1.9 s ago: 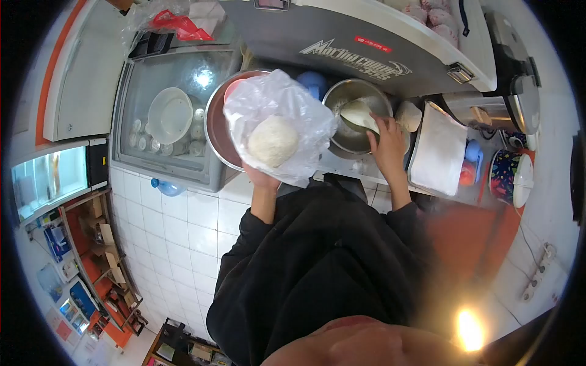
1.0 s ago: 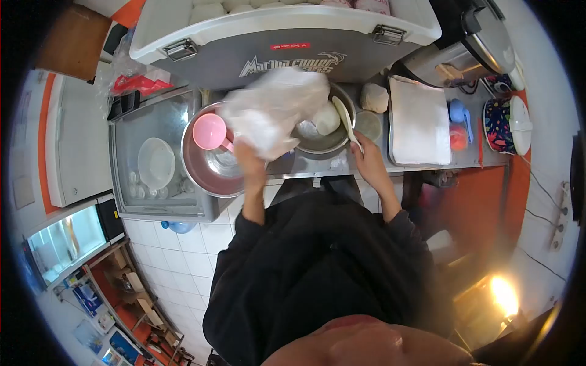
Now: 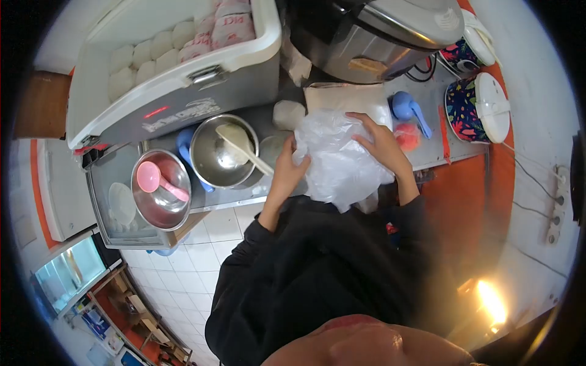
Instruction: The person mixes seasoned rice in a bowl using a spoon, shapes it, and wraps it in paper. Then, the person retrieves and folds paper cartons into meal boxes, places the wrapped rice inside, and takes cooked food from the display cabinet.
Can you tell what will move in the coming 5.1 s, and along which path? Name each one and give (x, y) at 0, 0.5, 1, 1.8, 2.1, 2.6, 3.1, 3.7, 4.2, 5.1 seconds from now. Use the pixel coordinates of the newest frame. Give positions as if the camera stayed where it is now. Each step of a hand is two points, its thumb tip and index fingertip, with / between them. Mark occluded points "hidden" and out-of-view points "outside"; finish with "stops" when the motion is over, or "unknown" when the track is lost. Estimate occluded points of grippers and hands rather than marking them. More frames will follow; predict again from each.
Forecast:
translucent plastic sheet: (341, 157) (349, 133) (352, 136) (341, 125) stops
cream rice paddle: (244, 149) (244, 149) (244, 149) (244, 149) (244, 149) (244, 149) (244, 149) (244, 149) (244, 149) (205, 146)
jar of green seasoning: (276, 150) (276, 150) (276, 150) (277, 150) (283, 166) (220, 189) (232, 201) (238, 194) (190, 205) (174, 196)
round translucent jar lid: (275, 149) (275, 149) (275, 149) (278, 149) (285, 165) (227, 190) (230, 203) (274, 148) (276, 150) (278, 153)
left hand: (306, 154)/(292, 130) (331, 153)/(320, 138) (331, 165)/(324, 125) (245, 193)/(245, 192) (238, 178)/(235, 157) (212, 206)/(216, 166) (221, 177)/(249, 178) (205, 179)/(247, 172) (165, 217)/(188, 199) (154, 207)/(165, 181)
right hand: (357, 139)/(352, 116) (366, 134)/(362, 112) (375, 150)/(361, 108) (279, 175)/(261, 140) (285, 182)/(282, 146) (218, 203)/(232, 160) (233, 225)/(210, 197) (262, 168)/(262, 127) (259, 148)/(256, 129) (237, 156)/(220, 140)

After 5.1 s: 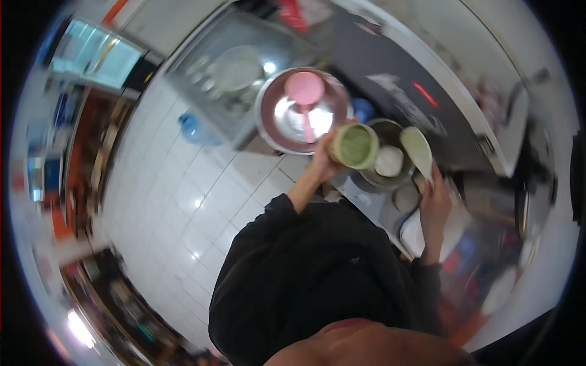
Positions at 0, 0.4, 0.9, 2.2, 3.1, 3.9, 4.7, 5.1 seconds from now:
portion of rice: (389, 161) (389, 161) (389, 161) (389, 161) (389, 161) (389, 161) (371, 164) (372, 164)
cream rice paddle: (421, 157) (414, 159) (412, 161) (416, 155) (415, 156) (400, 159) (380, 178) (377, 182)
jar of green seasoning: (353, 146) (381, 146) (380, 141) (371, 132) (408, 210) hidden (415, 199) (415, 199)
left hand: (331, 131)/(356, 127) (368, 127)/(384, 121) (366, 122)/(383, 117) (350, 114)/(374, 117) (389, 195)/(388, 208) (352, 164)/(349, 150) (349, 147)/(357, 128) (352, 147)/(361, 128)
right hand: (427, 186)/(433, 168) (417, 183)/(425, 163) (416, 181)/(420, 166) (419, 184)/(423, 165) (398, 224)/(426, 198) (411, 175)/(412, 167) (383, 203)/(381, 188) (381, 203)/(379, 190)

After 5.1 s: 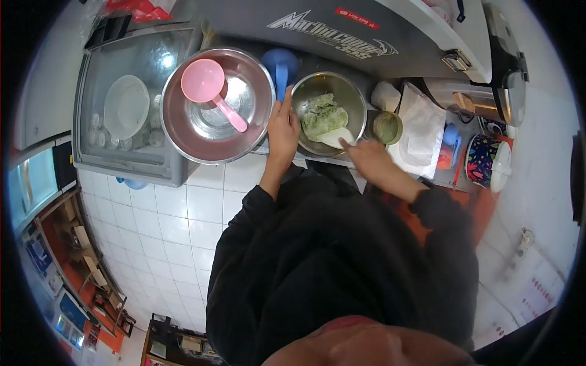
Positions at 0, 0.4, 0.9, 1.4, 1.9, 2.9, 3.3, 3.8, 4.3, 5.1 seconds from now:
portion of rice: (323, 117) (321, 115) (325, 112) (323, 119) (312, 110) (327, 123) (321, 135) (314, 138) (312, 135) (311, 128)
cream rice paddle: (341, 140) (334, 103) (336, 128) (361, 110) (322, 114) (334, 123) (327, 145) (316, 136) (334, 140) (323, 123)
left hand: (291, 113)/(291, 88) (293, 106)/(292, 88) (294, 101)/(295, 84) (295, 111)/(289, 101) (292, 110)/(291, 100) (290, 118)/(286, 108) (289, 116)/(289, 107) (290, 123)/(284, 111) stops
right hand: (354, 155)/(345, 141) (351, 124)/(343, 108) (353, 141)/(339, 126) (368, 115)/(375, 122) (327, 133)/(325, 109) (349, 130)/(343, 125) (345, 151)/(326, 133) (336, 132)/(321, 121) (352, 128)/(359, 139) (336, 127)/(337, 125)

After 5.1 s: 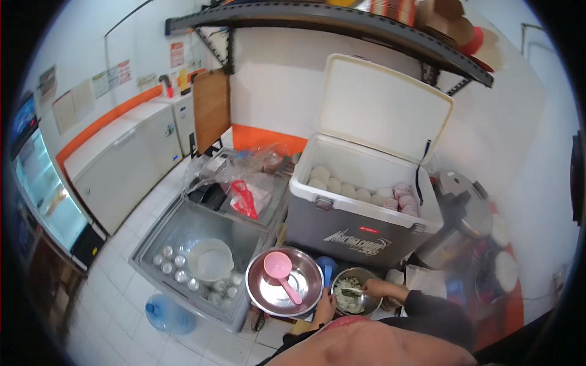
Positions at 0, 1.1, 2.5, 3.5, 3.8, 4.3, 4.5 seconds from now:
portion of rice: (348, 295) (349, 296) (344, 298) (344, 292) (346, 293) (343, 296) (336, 292)
cream rice paddle: (355, 291) (366, 277) (349, 305) (348, 279) (346, 297) (365, 296) (343, 300)
left hand: (335, 295)/(332, 289) (333, 294)/(327, 287) (333, 297)/(328, 291) (325, 295)/(322, 296) (327, 293)/(323, 290) stops
right hand: (363, 296)/(363, 296) (371, 287)/(370, 287) (358, 311)/(354, 307) (356, 280)/(355, 282) (356, 305)/(352, 302) (364, 291)/(363, 297) (353, 309)/(347, 298)

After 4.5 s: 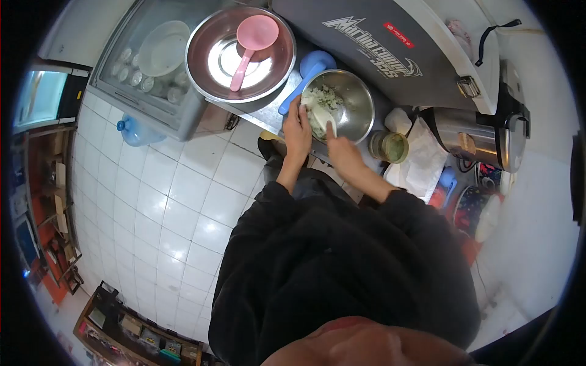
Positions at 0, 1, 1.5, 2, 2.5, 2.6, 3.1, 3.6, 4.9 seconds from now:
portion of rice: (320, 105) (329, 105) (330, 112) (335, 115) (337, 114) (339, 112) (339, 115) (337, 108) (331, 120)
cream rice paddle: (325, 121) (326, 126) (355, 100) (341, 126) (341, 119) (337, 133) (365, 112) (336, 122) (328, 136)
blue rice mold scoop: (314, 70) (314, 70) (314, 70) (318, 68) (319, 59) (318, 55) (302, 109) (305, 106) (316, 92)
small steel mixing bowl: (337, 108) (341, 108) (343, 110) (351, 111) (351, 111) (351, 111) (351, 111) (351, 111) (343, 118)
left hand: (303, 108)/(300, 98) (305, 101)/(304, 90) (311, 97)/(312, 88) (305, 91)/(304, 84) (306, 79)/(301, 70) (303, 79)/(296, 66) (309, 119)/(310, 116) (311, 119)/(311, 116) (314, 102)/(316, 95)
right hand: (333, 140)/(331, 121) (339, 132)/(339, 133) (362, 96)/(357, 100) (359, 134)/(342, 115) (354, 132)/(345, 121) (354, 135)/(345, 124) (377, 115)/(379, 121) (343, 138)/(343, 134) (337, 154)/(328, 130)

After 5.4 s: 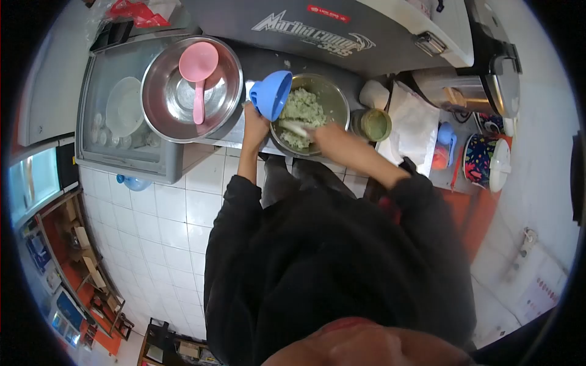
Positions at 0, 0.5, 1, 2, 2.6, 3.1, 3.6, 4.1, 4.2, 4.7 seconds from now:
portion of rice: (301, 113) (302, 109) (288, 113) (278, 115) (284, 120) (289, 114) (299, 110) (291, 111) (289, 111) (285, 103)
cream rice paddle: (299, 129) (298, 129) (315, 128) (302, 113) (303, 122) (319, 118) (318, 108) (300, 113) (310, 113) (316, 99)
jar of green seasoning: (373, 124) (373, 124) (370, 125) (349, 87) stops
blue rice mold scoop: (271, 95) (267, 93) (251, 104) (245, 112) (252, 115) (239, 105) (289, 116) (287, 115) (286, 115) (283, 106)
small steel mixing bowl: (310, 113) (308, 111) (295, 118) stops
left hand: (275, 107)/(276, 100) (270, 106)/(270, 99) (254, 114)/(254, 105) (249, 120)/(248, 112) (257, 124)/(252, 114) (238, 130)/(225, 126) (285, 131)/(273, 129) (285, 132)/(281, 138) (285, 131)/(281, 137) (279, 124)/(274, 126)
right hand: (315, 140)/(311, 135) (310, 143)/(303, 133) (372, 139)/(382, 107) (320, 114)/(314, 103) (308, 124)/(305, 117) (328, 120)/(323, 113) (328, 112)/(326, 99) (331, 135)/(321, 115) (337, 135)/(325, 114) (347, 123)/(333, 103)

